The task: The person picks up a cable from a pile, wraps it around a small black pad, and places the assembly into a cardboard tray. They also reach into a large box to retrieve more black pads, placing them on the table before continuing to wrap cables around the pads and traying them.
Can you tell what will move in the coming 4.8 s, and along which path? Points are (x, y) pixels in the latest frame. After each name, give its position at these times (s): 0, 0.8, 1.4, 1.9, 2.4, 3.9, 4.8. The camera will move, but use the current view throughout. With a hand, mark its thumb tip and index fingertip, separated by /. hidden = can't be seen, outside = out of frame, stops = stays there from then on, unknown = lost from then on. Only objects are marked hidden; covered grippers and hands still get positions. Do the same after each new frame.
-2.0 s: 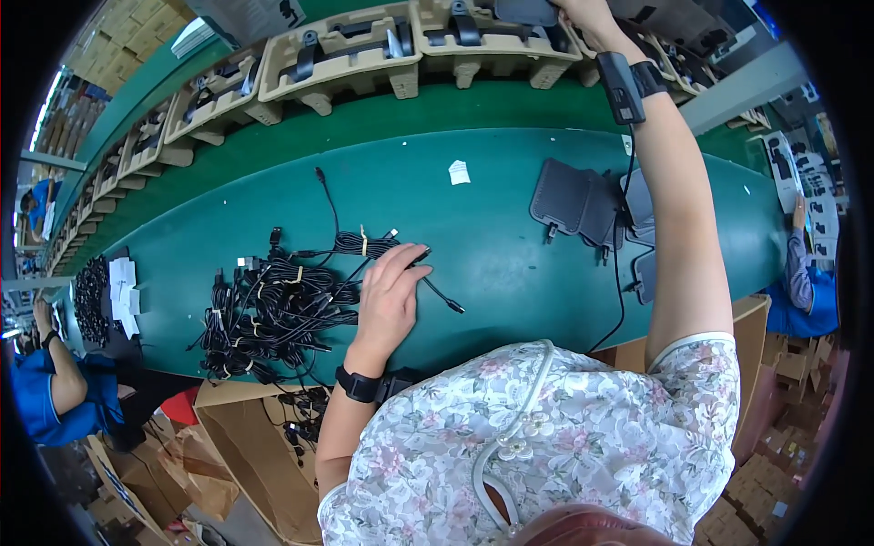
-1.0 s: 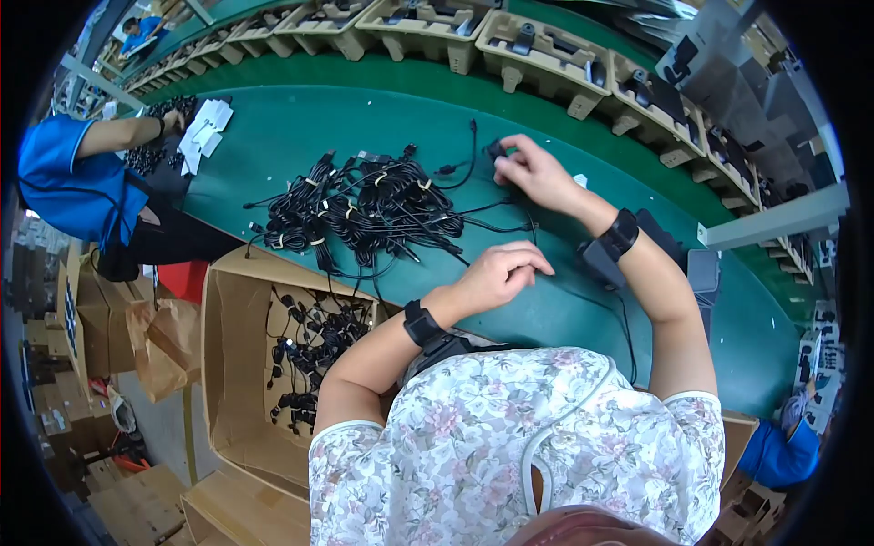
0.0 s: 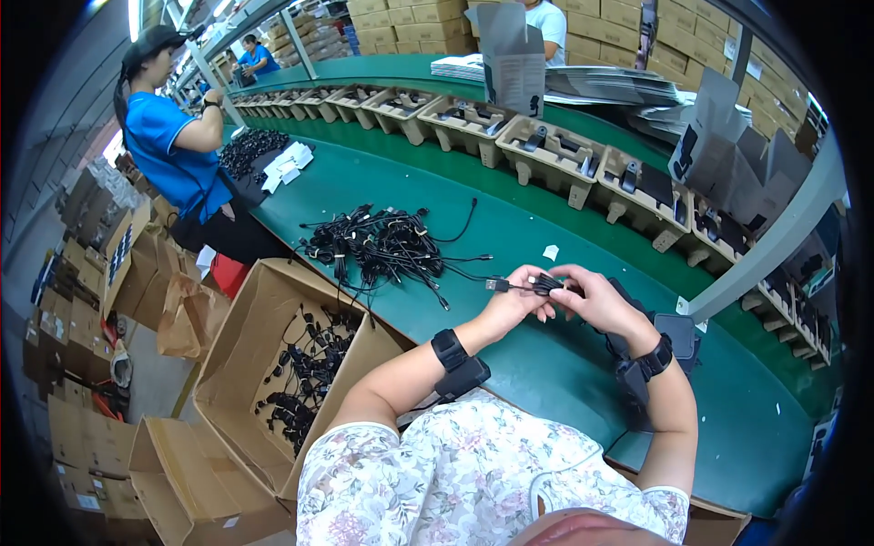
coiled black USB cable: (544, 284) (602, 206) (563, 193) (636, 177) (639, 167) (654, 179) (659, 186)
left hand: (548, 291)/(550, 283) (477, 301)/(482, 303) (477, 311)/(482, 308) (463, 298)/(469, 300) (444, 296)/(452, 299) (417, 289)/(424, 290) (428, 291)/(436, 291)
right hand: (557, 293)/(552, 280) (607, 215)/(617, 195) (572, 206)/(582, 184) (635, 197)/(647, 181) (643, 164)/(640, 152) (637, 168)/(643, 165) (659, 192)/(661, 186)

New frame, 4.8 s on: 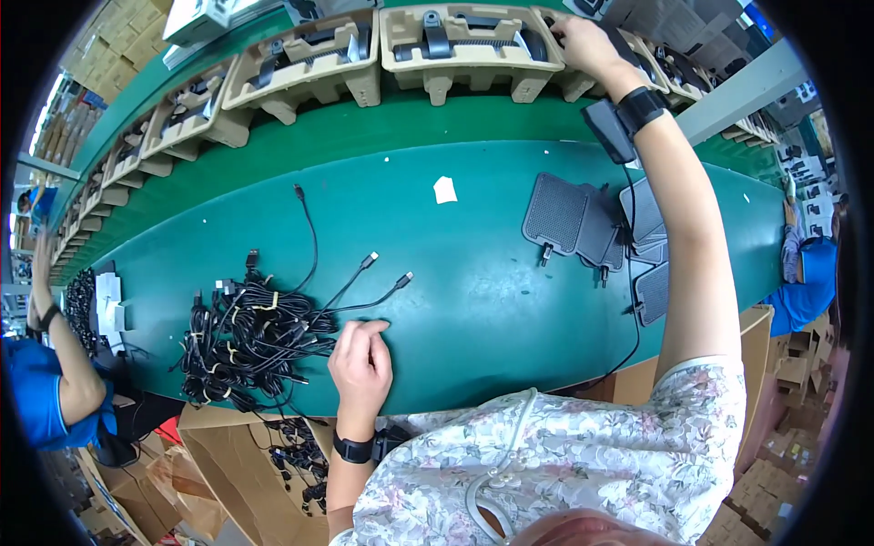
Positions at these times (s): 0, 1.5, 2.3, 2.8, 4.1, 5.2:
black rectangular pad: (554, 213) (501, 207) (565, 12) (551, 26) (576, 39) (576, 39)
coiled black USB cable: hidden hidden hidden hidden (335, 338) (531, 30)
right hand: (557, 36)/(554, 28) (501, 236)/(509, 187) (586, 1)/outside (548, 21)/(566, 19) (369, 315)/(348, 289) (540, 28)/(540, 29)

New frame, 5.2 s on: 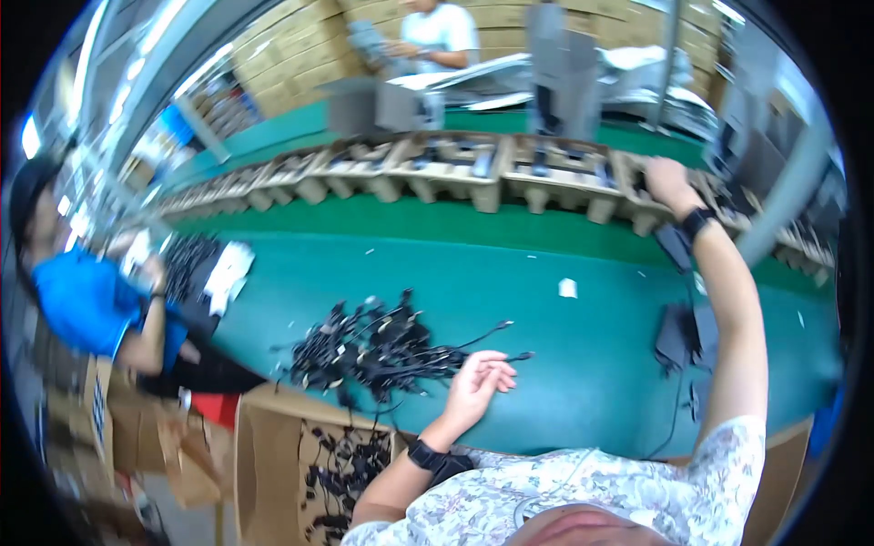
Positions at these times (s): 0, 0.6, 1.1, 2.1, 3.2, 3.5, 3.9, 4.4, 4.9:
coiled black USB cable: (646, 175) hidden hidden hidden hidden (664, 174) (673, 176) (673, 176) hidden
black rectangular pad: (673, 337) (673, 337) (673, 337) (673, 337) (673, 337) (673, 337) (666, 330) (625, 233) (633, 152)
left hand: (497, 367)/(500, 353) (511, 368)/(517, 357) (510, 365)/(517, 355) (498, 365)/(506, 356) (493, 367)/(503, 357) (492, 367)/(499, 361) (490, 368)/(497, 362) stops
right hand: (652, 172)/(652, 173) (639, 155)/(644, 152) (648, 154)/(654, 151) (649, 157)/(651, 153) (661, 159)/(663, 157) (666, 206)/(662, 184) (678, 337)/(658, 310) (642, 240)/(648, 227) (647, 149)/(655, 151)

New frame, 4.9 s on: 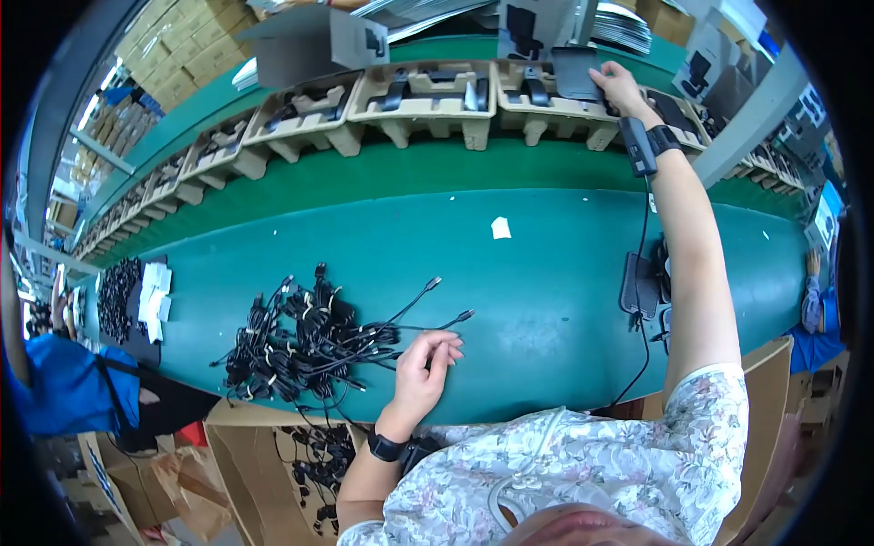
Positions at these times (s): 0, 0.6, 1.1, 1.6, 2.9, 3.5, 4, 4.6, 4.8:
black rectangular pad: (576, 74) hidden hidden hidden hidden hidden hidden (623, 96) (623, 96)
coiled black USB cable: hidden (326, 301) (329, 291) (408, 306) (450, 309) (598, 61) (583, 70) (558, 65) (566, 70)
left hand: (445, 346)/(452, 339) (457, 335)/(466, 328) (463, 329)/(469, 321) (455, 332)/(462, 297) (459, 327)/(465, 309) (451, 341)/(458, 324) unknown
right hand: (591, 70)/(600, 72) (328, 265)/(335, 249) (336, 290)/(335, 269) (410, 278)/(397, 281) (482, 303)/(450, 273) (601, 67)/(605, 57) (590, 80)/(589, 68) (551, 71)/(560, 69) (568, 74)/(572, 71)

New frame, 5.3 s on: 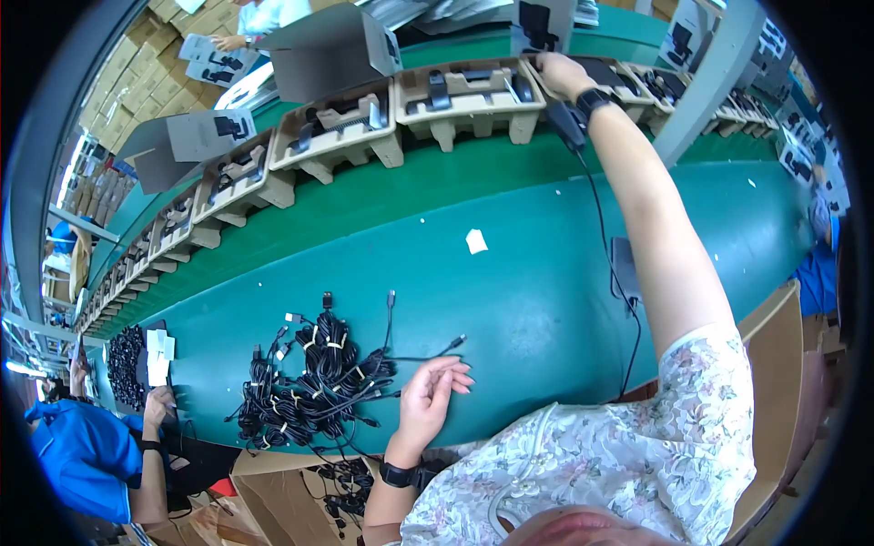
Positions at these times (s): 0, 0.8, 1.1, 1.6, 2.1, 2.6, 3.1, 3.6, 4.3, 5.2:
black rectangular pad: (624, 268) (613, 256) (614, 255) (600, 232) (510, 52) (494, 85) (518, 63) (524, 66) hidden hidden
coiled black USB cable: hidden hidden hidden hidden hidden hidden (366, 371) (366, 371) (348, 346) (429, 330)
left hand: (451, 373)/(456, 359) (452, 367)/(456, 354) (453, 366)/(457, 353) (451, 363)/(457, 351) (446, 366)/(452, 354) (449, 363)/(458, 353) (456, 369)/(466, 359) (456, 360)/(466, 350) (467, 356)/(473, 345) (415, 366)/(382, 358)
right hand: (543, 68)/(538, 66) (604, 289)/(610, 240) (599, 284)/(608, 237) (598, 250)/(587, 224) (529, 52)/(522, 47) (519, 70)/(519, 66) (536, 45)/(545, 55) (522, 61)/(529, 48) (377, 328)/(351, 319) (454, 321)/(445, 299)

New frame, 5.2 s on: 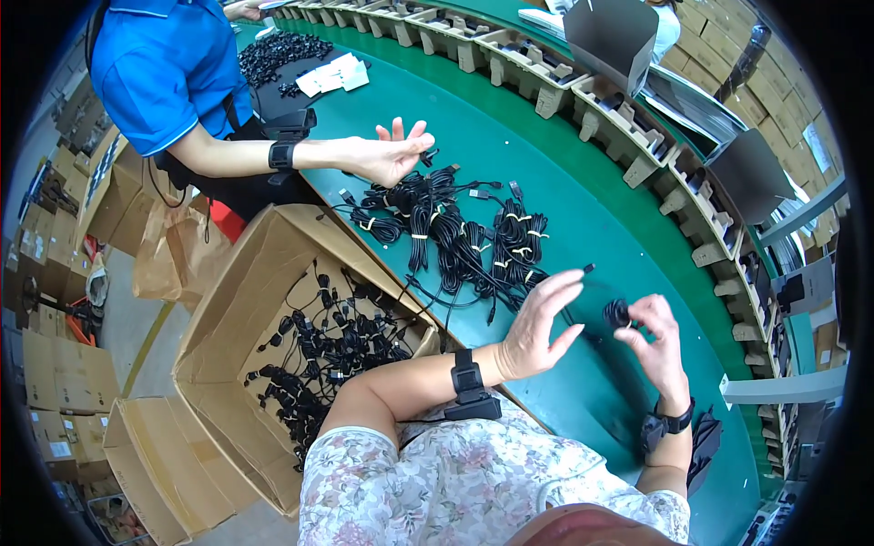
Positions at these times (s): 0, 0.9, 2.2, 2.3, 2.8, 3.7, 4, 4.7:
coiled black USB cable: (619, 314) (603, 325) (777, 287) (772, 289) (762, 261) (761, 280) hidden hidden
left hand: (587, 322)/(588, 295) (585, 317)/(593, 318) (560, 340)/(570, 316) (560, 339)/(569, 317) (557, 338)/(568, 324) (556, 336)/(567, 335) (551, 336)/(561, 336) (551, 327)/(559, 329)
right hand: (621, 326)/(633, 309) (594, 348)/(603, 322) (778, 288)/(784, 289) (773, 286)/(778, 288) (763, 255)/(759, 267) (758, 278)/(759, 282) (757, 291)/(757, 289) (735, 351)/(742, 342)

